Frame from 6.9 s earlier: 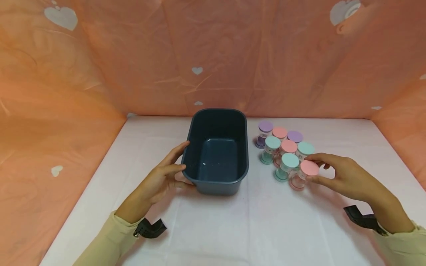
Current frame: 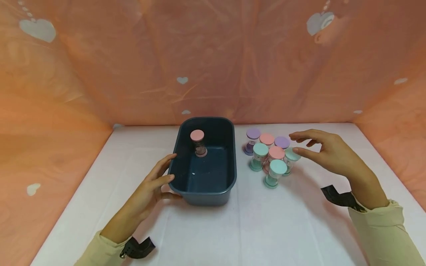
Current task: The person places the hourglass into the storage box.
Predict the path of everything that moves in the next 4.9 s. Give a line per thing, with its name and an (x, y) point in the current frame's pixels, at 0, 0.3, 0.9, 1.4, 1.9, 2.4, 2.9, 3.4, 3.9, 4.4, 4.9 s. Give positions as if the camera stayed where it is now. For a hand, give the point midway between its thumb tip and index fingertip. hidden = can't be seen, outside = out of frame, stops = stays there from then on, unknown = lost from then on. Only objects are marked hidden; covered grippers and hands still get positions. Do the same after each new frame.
mint green hourglass: (289, 162) (289, 162) (289, 162) (290, 163) (291, 164) (291, 163) (292, 165) (296, 161) (299, 163) (304, 153) (307, 149)

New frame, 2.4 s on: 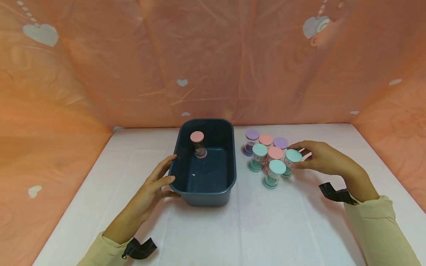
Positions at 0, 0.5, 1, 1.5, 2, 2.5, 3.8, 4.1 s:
mint green hourglass: (290, 163) (291, 165) (294, 161) (297, 163) (302, 153) (305, 149) (275, 128) (263, 125)
right hand: (288, 159) (289, 160) (293, 157) (297, 160) (303, 145) (307, 140) (274, 120) (261, 116)

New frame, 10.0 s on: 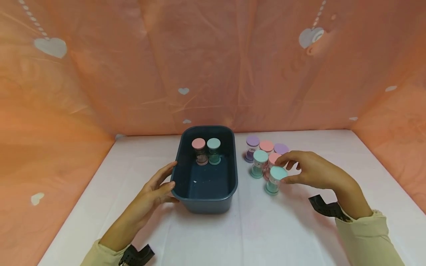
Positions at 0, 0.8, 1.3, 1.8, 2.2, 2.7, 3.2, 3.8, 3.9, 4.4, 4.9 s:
mint green hourglass: (275, 181) (275, 185) (277, 187) (277, 184) (275, 183) (276, 181) (275, 177) (274, 175) (274, 175) (273, 169) (266, 154)
right hand: (276, 174) (275, 184) (274, 182) (273, 179) (272, 179) (273, 178) (273, 174) (272, 171) (273, 170) (272, 165) (265, 148)

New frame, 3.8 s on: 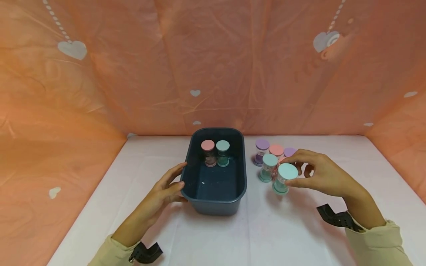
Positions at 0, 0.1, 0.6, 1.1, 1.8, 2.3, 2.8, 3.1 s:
mint green hourglass: (284, 180) (283, 179) (283, 173) (276, 158) (251, 139) (231, 147) (218, 158) (213, 162)
right hand: (281, 175) (282, 175) (282, 169) (275, 152) (246, 131) (225, 140) (211, 154) (207, 159)

